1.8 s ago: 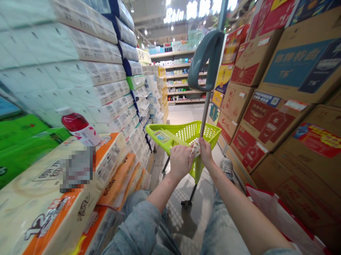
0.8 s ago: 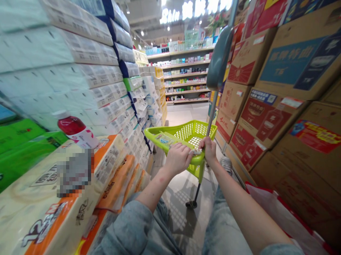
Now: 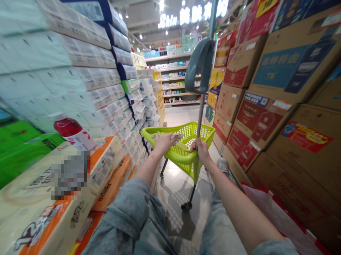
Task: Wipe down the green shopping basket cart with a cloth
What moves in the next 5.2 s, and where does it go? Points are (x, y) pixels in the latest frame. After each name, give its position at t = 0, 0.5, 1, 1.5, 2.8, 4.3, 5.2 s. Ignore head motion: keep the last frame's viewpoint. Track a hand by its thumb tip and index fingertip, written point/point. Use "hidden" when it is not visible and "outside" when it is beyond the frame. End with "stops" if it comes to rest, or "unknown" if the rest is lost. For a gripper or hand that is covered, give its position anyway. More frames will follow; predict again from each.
white patterned cloth: (175, 138) (165, 135) (172, 137) (178, 136) (165, 143) hidden (204, 160)
left hand: (178, 137)/(174, 139) (165, 132)/(162, 135) (172, 135)/(171, 137) (177, 136)/(176, 137) (161, 142)/(163, 141) unknown
right hand: (198, 139)/(194, 148) (203, 139)/(199, 149) (216, 138)/(208, 141) (199, 146)/(198, 149) (196, 148)/(203, 156) (212, 147)/(219, 158) (209, 146)/(214, 156)

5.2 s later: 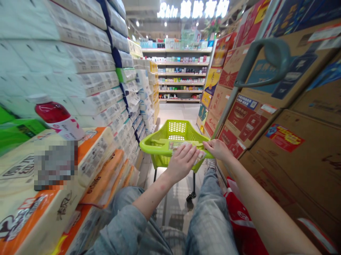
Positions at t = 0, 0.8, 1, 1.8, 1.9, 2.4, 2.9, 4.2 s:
green shopping basket cart: (177, 140) (180, 144) (182, 143) (183, 145) stops
white patterned cloth: (198, 154) (164, 146) (163, 144) (172, 144) (172, 144) (175, 147) (177, 150) (156, 147)
left hand: (194, 161)/(201, 152) (159, 153)/(163, 143) (160, 144)/(163, 139) (174, 141)/(167, 147) (174, 142)/(168, 148) (181, 145)/(173, 151) (180, 147)/(171, 154) (149, 139)/(151, 144)
right hand: (203, 142)/(206, 152) (204, 143)/(210, 153) (204, 143)/(210, 152) (208, 143)/(210, 149) (203, 140)/(204, 147) (194, 138)/(198, 147) (195, 138)/(201, 148) (197, 138)/(204, 147)

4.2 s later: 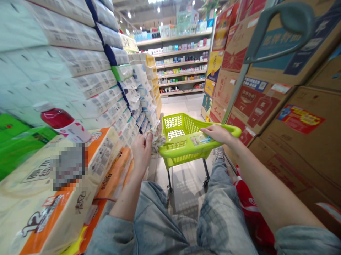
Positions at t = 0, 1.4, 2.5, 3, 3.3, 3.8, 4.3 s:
white patterned cloth: (157, 142) (172, 153) (181, 165) (184, 164) (185, 162) (192, 158) (200, 147)
left hand: (150, 135)/(152, 140) (171, 159)/(175, 155) (194, 149)/(186, 161) (195, 147)/(189, 159) (195, 144)/(190, 156) (198, 141)/(196, 152) (197, 146)/(201, 142)
right hand: (200, 129)/(208, 138) (202, 129)/(210, 137) (208, 129)/(211, 135) (208, 126)/(211, 131) (207, 124)/(209, 129) (210, 119)/(212, 124) (196, 122)/(201, 130)

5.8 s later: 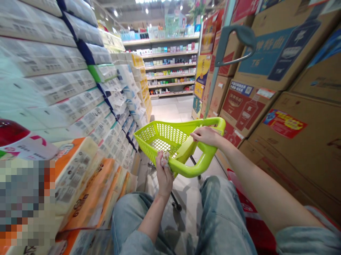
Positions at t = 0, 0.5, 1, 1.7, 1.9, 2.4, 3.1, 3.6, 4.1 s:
white patterned cloth: (166, 159) (194, 166) (187, 152) (192, 157) (195, 151) (201, 136) (193, 152) (192, 147) hidden
left hand: (167, 165)/(163, 154) (190, 168)/(197, 160) (186, 145)/(187, 140) (192, 158)/(198, 145) (195, 153)/(200, 147) (202, 140)/(204, 136) (190, 156)/(198, 143) (191, 149)/(192, 147) unknown
right hand: (192, 134)/(195, 141) (198, 128)/(201, 134) (199, 130)/(204, 136) (201, 121)/(204, 132) (209, 119)/(210, 127) (209, 128)/(209, 128) (210, 128)/(210, 130) (209, 129)/(207, 130) (203, 126)/(203, 127)

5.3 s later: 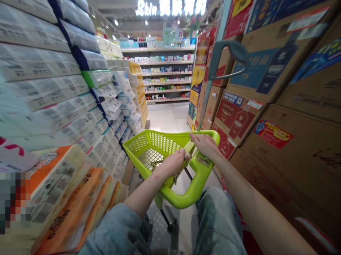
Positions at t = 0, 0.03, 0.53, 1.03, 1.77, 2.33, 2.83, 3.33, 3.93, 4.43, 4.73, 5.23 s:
green shopping basket cart: (170, 157) (170, 157) (171, 157) (171, 156) (167, 156) (168, 155) (168, 156) (168, 156) (166, 158) (167, 159) (171, 153) (173, 144)
white patterned cloth: (185, 158) (186, 156) (191, 151) (195, 141) (174, 166) (175, 164) (171, 158) (166, 170) (174, 182) (183, 196) (179, 183) (169, 161)
left hand: (186, 162)/(185, 158) (187, 161)/(186, 156) (190, 157)/(191, 152) (192, 148)/(193, 142) (171, 170)/(172, 165) (173, 167)/(173, 162) (173, 158)/(170, 158) (166, 173)/(162, 173) (196, 186)/(189, 190) (191, 192)/(183, 197) (186, 182)/(179, 186) (169, 162)/(169, 165)
right hand: (191, 134)/(192, 141) (191, 134)/(192, 141) (199, 127)/(194, 136) (199, 127)/(195, 135) (193, 129)/(193, 137) (197, 126)/(195, 135) (196, 126)/(194, 135) (197, 126)/(195, 135) (198, 127)/(196, 135) (197, 131)/(195, 139) (192, 138)/(195, 145) (196, 128)/(198, 138)

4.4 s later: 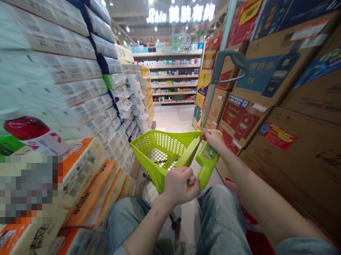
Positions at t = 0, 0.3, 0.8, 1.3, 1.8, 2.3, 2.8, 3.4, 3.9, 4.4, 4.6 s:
green shopping basket cart: (175, 154) (179, 149) (181, 141) stops
white patterned cloth: (190, 182) (187, 172) (178, 154) (180, 151) (190, 148) (201, 143) (179, 160) (191, 158) (172, 161) (151, 158) (168, 154)
left hand: (198, 180)/(191, 183) (193, 171)/(187, 174) (179, 155)/(178, 157) (185, 163)/(187, 157) (197, 161)/(198, 153) (203, 153)/(201, 150) (178, 169)/(178, 167) (192, 170)/(193, 164) (163, 166)/(166, 163) (150, 158)/(150, 153) (166, 152)/(168, 151)
right hand: (204, 129)/(202, 137) (199, 136)/(202, 143) (203, 127)/(204, 137) (202, 129)/(204, 137) (204, 131)/(207, 138) (205, 129)/(206, 139) (204, 130)/(206, 139) (204, 129)/(206, 137) (201, 129)/(204, 136) (205, 131)/(207, 137) (205, 131)/(207, 137)

